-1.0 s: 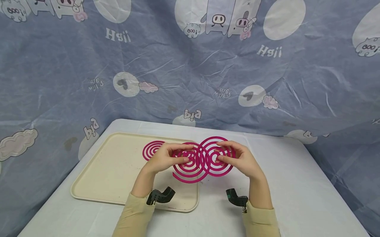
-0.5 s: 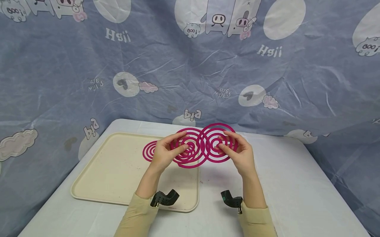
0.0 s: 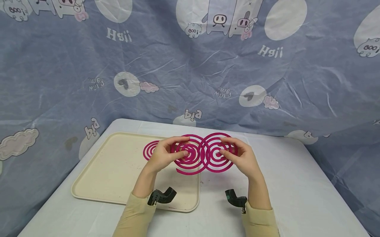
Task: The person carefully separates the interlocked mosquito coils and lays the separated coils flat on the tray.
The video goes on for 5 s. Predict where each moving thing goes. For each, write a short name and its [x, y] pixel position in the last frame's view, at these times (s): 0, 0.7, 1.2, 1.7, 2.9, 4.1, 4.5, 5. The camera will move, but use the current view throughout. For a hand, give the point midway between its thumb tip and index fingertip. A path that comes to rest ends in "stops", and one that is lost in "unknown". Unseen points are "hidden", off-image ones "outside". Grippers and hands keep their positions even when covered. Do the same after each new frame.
magenta spiral mosquito coil: [189, 154] [189, 142] [190, 148] [191, 147] [191, 142] [180, 131] [173, 139] [161, 142]
magenta spiral mosquito coil: [218, 153] [217, 141] [218, 142] [218, 140] [221, 139] [220, 136] [214, 147] [208, 153]
left hand: [192, 146] [187, 135] [188, 136] [190, 139] [187, 136] [171, 128] [166, 133] [155, 136]
right hand: [226, 146] [227, 136] [228, 137] [228, 136] [231, 136] [239, 134] [230, 137] [224, 144]

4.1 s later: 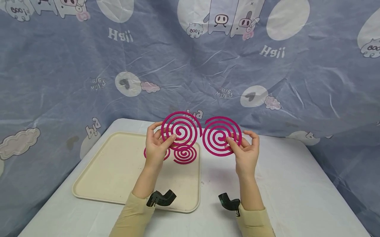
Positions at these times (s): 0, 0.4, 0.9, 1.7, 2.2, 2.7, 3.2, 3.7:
magenta spiral mosquito coil: [180, 131] [174, 139] [162, 142] [150, 159] [151, 165] [153, 173] [155, 177] [155, 179]
magenta spiral mosquito coil: [221, 137] [214, 148] [209, 153] [187, 167] [186, 174] [188, 177] stops
left hand: [172, 128] [167, 133] [156, 136] [149, 151] [151, 156] [154, 163] [157, 167] [158, 168]
right hand: [240, 134] [231, 137] [225, 145] [203, 161] [202, 164] [203, 168] [205, 170] [206, 171]

